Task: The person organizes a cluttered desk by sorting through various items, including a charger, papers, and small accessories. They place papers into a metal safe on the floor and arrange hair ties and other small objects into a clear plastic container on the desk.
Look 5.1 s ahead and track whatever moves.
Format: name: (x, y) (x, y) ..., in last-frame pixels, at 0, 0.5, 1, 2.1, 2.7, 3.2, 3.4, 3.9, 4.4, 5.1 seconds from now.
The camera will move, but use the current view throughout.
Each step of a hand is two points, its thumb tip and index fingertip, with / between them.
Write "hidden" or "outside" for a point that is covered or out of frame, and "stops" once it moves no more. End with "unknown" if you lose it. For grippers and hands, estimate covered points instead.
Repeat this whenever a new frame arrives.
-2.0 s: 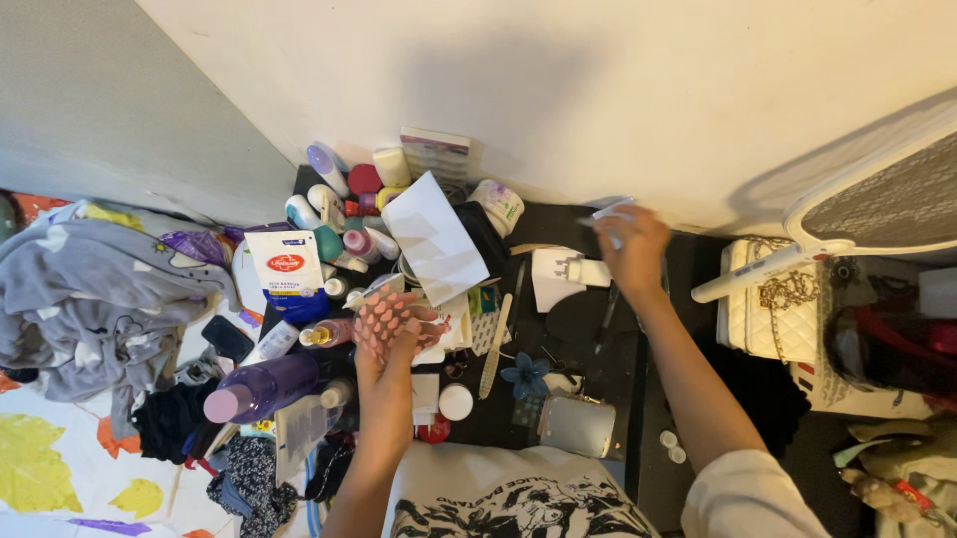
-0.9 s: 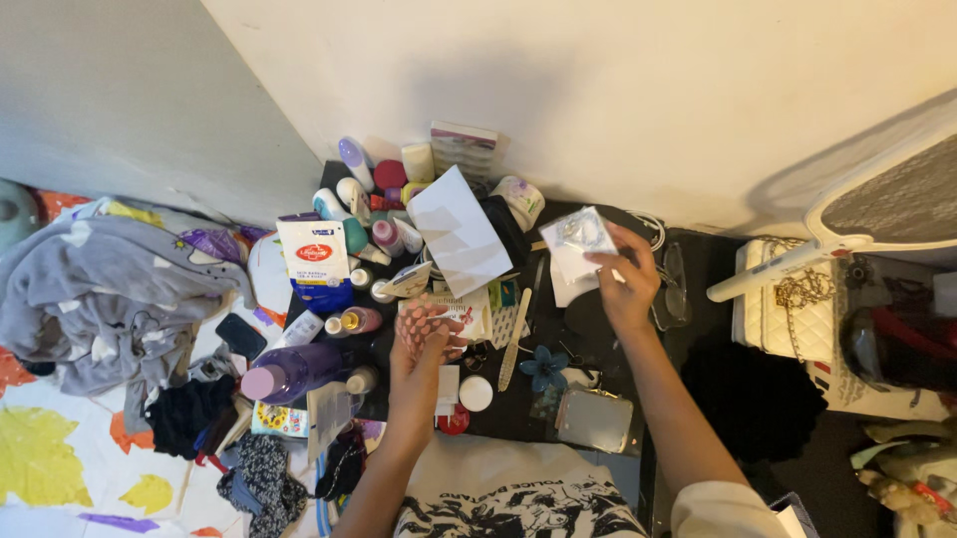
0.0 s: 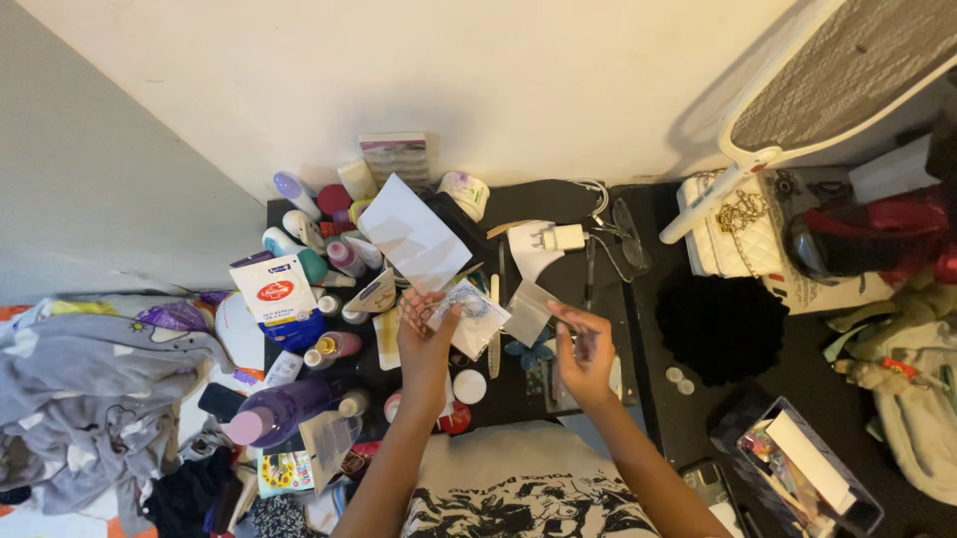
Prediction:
pink heart sticker sheets: (420, 308) (380, 307) (393, 312) (430, 326) (416, 333) (442, 325) (443, 328) (443, 334) (429, 338) (455, 338)
clear packet with white jewelry card: (468, 317) (428, 319) (447, 322) (486, 246) (499, 172) (510, 170) (510, 170) (510, 170) hidden hidden
folded white printed paper: (531, 250) (531, 250) (531, 250) (531, 250) (531, 250) (527, 241) (521, 247) (533, 191) (513, 208) (513, 208)
left hand: (455, 310)/(439, 296) (419, 309)/(403, 296) (429, 311)/(411, 297) (456, 314)/(442, 311) (440, 322)/(431, 315) (466, 321)/(456, 311) (466, 325)/(458, 316) (467, 329)/(460, 321) (452, 333)/(444, 324) (478, 337)/(461, 317)
right hand: (559, 328)/(568, 317) (557, 320)/(573, 311) (559, 321)/(558, 311) (534, 256)/(539, 259) (540, 189)/(554, 178) (525, 285)/(526, 273) (522, 284)/(523, 276) (567, 180)/(562, 175) (574, 197)/(581, 177) (572, 258)/(584, 228)

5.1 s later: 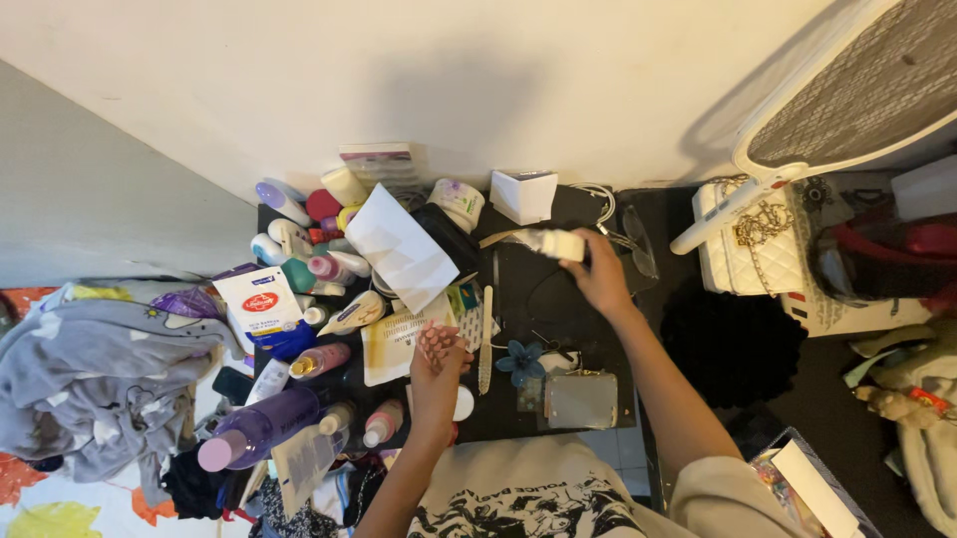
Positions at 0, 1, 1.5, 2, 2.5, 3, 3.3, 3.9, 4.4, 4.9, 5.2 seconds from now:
pink heart sticker sheets: (437, 344) (469, 327) (523, 339) (678, 497) outside (612, 438) (529, 332) (521, 297) (519, 294) stops
white charger with gray cable: (561, 245) (604, 219) (706, 199) outside outside outside outside stops
coiled white cable: (600, 200) (600, 200) (600, 200) (600, 200) (600, 200) (600, 200) (600, 200) (568, 208) (570, 216) (572, 211) (570, 205)
left hand: (459, 343)/(444, 322) (495, 337)/(488, 325) (540, 371)/(547, 329) outside/(700, 522) outside (625, 456)/(628, 448) (545, 344)/(544, 333) (537, 306)/(539, 295) (537, 302)/(536, 287) stops
right hand: (564, 262)/(578, 232) (620, 246)/(588, 230) (732, 265)/(663, 232) outside outside outside (749, 534)/outside (579, 214)/(592, 199) (586, 211)/(588, 210) (591, 206)/(584, 207) (592, 204)/(588, 201)

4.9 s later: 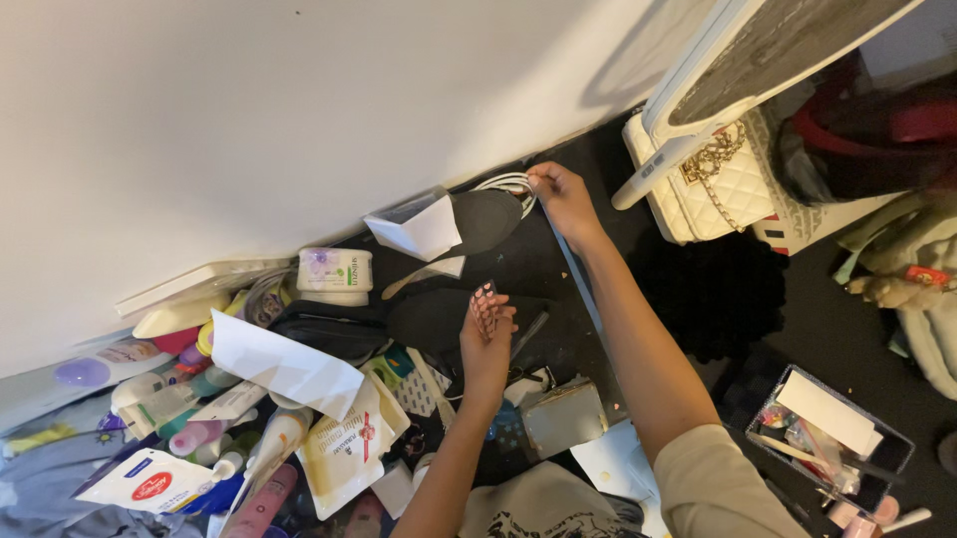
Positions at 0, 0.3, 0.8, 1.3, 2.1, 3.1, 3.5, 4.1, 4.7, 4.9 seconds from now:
pink heart sticker sheets: (486, 308) (480, 306) (477, 305) (454, 289) (436, 329) (448, 424) (523, 377) (708, 387) (637, 422) (577, 429)
coiled white cable: (511, 188) (507, 184) (499, 190) (500, 200) (537, 229) stops
slim gray makeup brush: (529, 333) (529, 333) (529, 333) (529, 333) (546, 358) (546, 324) (670, 391) (900, 505) hidden hidden
left hand: (505, 310)/(505, 297) (499, 308)/(500, 294) (497, 307)/(492, 290) (480, 297)/(460, 268) (460, 328)/(451, 308) (465, 420)/(460, 398) (544, 386)/(543, 364) (723, 404)/(723, 390) (650, 429)/(643, 412) (588, 439)/(561, 415)
right hand: (529, 178)/(523, 180) (529, 178)/(523, 175) (528, 189)/(522, 185) (532, 204)/(523, 187) (555, 347)/(543, 330) (576, 314)/(567, 303) (702, 392)/(698, 371) (894, 517)/(895, 507) (803, 420)/(825, 405) (655, 404)/(655, 390)

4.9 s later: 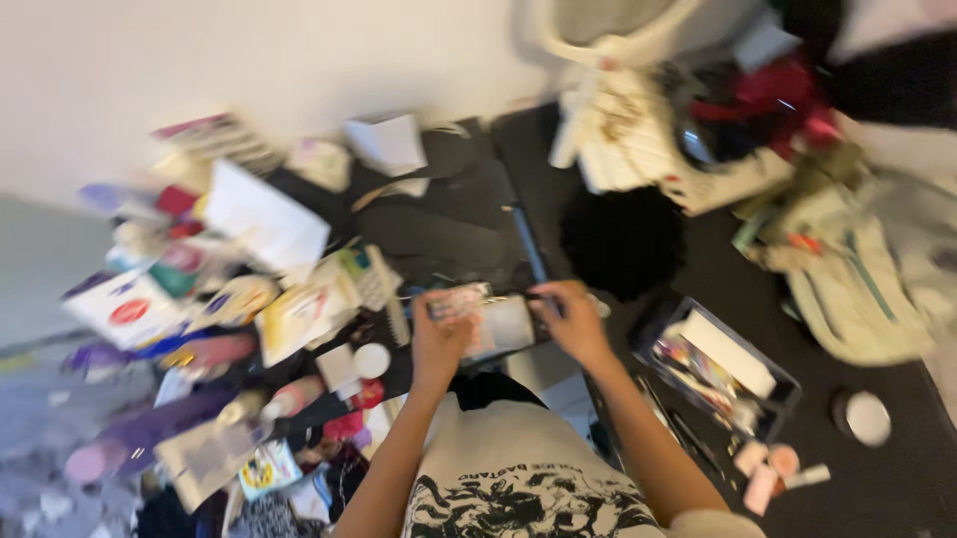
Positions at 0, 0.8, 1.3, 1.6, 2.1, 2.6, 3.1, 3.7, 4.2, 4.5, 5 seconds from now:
pink heart sticker sheets: (459, 309) (380, 324) (392, 264) (382, 233) (362, 166) (334, 75) (281, 168) (285, 199) (298, 210) (299, 212) (296, 223)
folded white printed paper: (387, 145) (387, 145) (387, 145) (410, 162) (431, 162) (391, 169) (332, 179) (335, 209) (343, 221) (345, 226) (343, 237)
black and pink shoe insole: (431, 239) (462, 195) (455, 197) (465, 239) (468, 230) (444, 189) (407, 185) (401, 166) (402, 159) (399, 166) (399, 166)
left hand: (468, 320)/(446, 296) (392, 324)/(381, 311) (400, 266)/(387, 241) (398, 165)/(396, 146) (411, 158)/(414, 137) (340, 143)/(337, 86) (320, 217)/(293, 162) (320, 240)/(293, 195) (331, 250)/(304, 202) (331, 256)/(305, 209) (328, 263)/(301, 219)
right hand: (540, 306)/(543, 293) (508, 182)/(500, 171) (509, 187)/(500, 176) (526, 228)/(515, 218) (536, 219)/(524, 208) (527, 174)/(499, 160) (451, 194)/(425, 174) (428, 180)/(396, 165) (433, 177)/(402, 149) (429, 219)/(420, 199) (436, 203)/(436, 184)

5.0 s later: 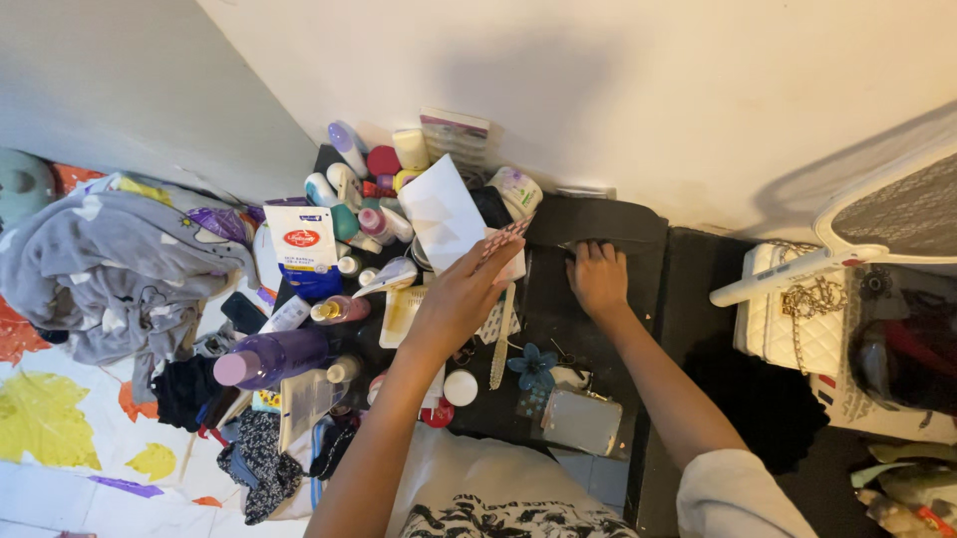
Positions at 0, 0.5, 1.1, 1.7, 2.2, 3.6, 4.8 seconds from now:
pink heart sticker sheets: (507, 236) (512, 235) (534, 230) (528, 229) (509, 228) (536, 213) (705, 496)
clear packet with white jewelry card: (583, 191) (583, 191) (583, 191) (583, 191) (583, 191) (651, 252) outside
folded white printed paper: (510, 259) (509, 257) (539, 260) (535, 266) (528, 262) (558, 256) outside
small zip bags with white card: (570, 251) (560, 271) (556, 273) (569, 312) (597, 300) (653, 275) outside
left hand: (508, 282)/(517, 237) (508, 284)/(521, 240) (535, 284)/(548, 236) (531, 281)/(544, 235) (523, 277)/(533, 229) (547, 270)/(554, 219) outside/(719, 516)
right hand: (569, 262)/(579, 247) (555, 297)/(560, 287) (545, 276)/(560, 274) (561, 329)/(578, 305) (611, 316)/(612, 307) (643, 275)/(636, 269) outside

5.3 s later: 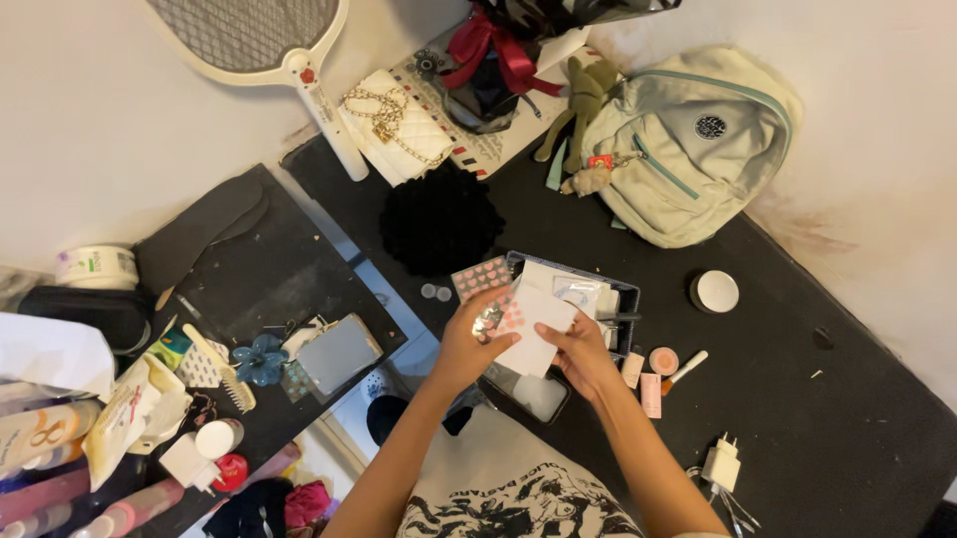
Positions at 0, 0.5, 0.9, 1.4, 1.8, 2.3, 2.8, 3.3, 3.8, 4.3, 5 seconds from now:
pink heart sticker sheets: (484, 285) (468, 283) (516, 297) (515, 273) (565, 272) (572, 279) (571, 280) (566, 281) (601, 289) (613, 287) (549, 251)
folded white printed paper: (534, 329) (537, 329) (553, 339) (559, 343) (592, 338) (600, 353) (614, 345) (584, 374) (630, 383) (645, 382) (622, 354)
left hand: (517, 338)/(508, 290) (503, 319)/(488, 277) (544, 351)/(537, 299) (518, 317)/(530, 284) (537, 302)/(568, 287) (542, 319)/(577, 295) (540, 303)/(576, 285) (549, 298)/(582, 295) (589, 321)/(613, 312) (607, 342)/(624, 308) (566, 312)/(571, 265)
right hand: (539, 327)/(541, 307) (558, 340)/(544, 316) (554, 352)/(560, 299) (573, 349)/(604, 307) (616, 355)/(661, 320) (626, 354)/(660, 338) (591, 434)/(600, 426) (605, 436)/(600, 407) (578, 374)/(623, 338) (600, 363)/(633, 335) (687, 370)/(683, 343)

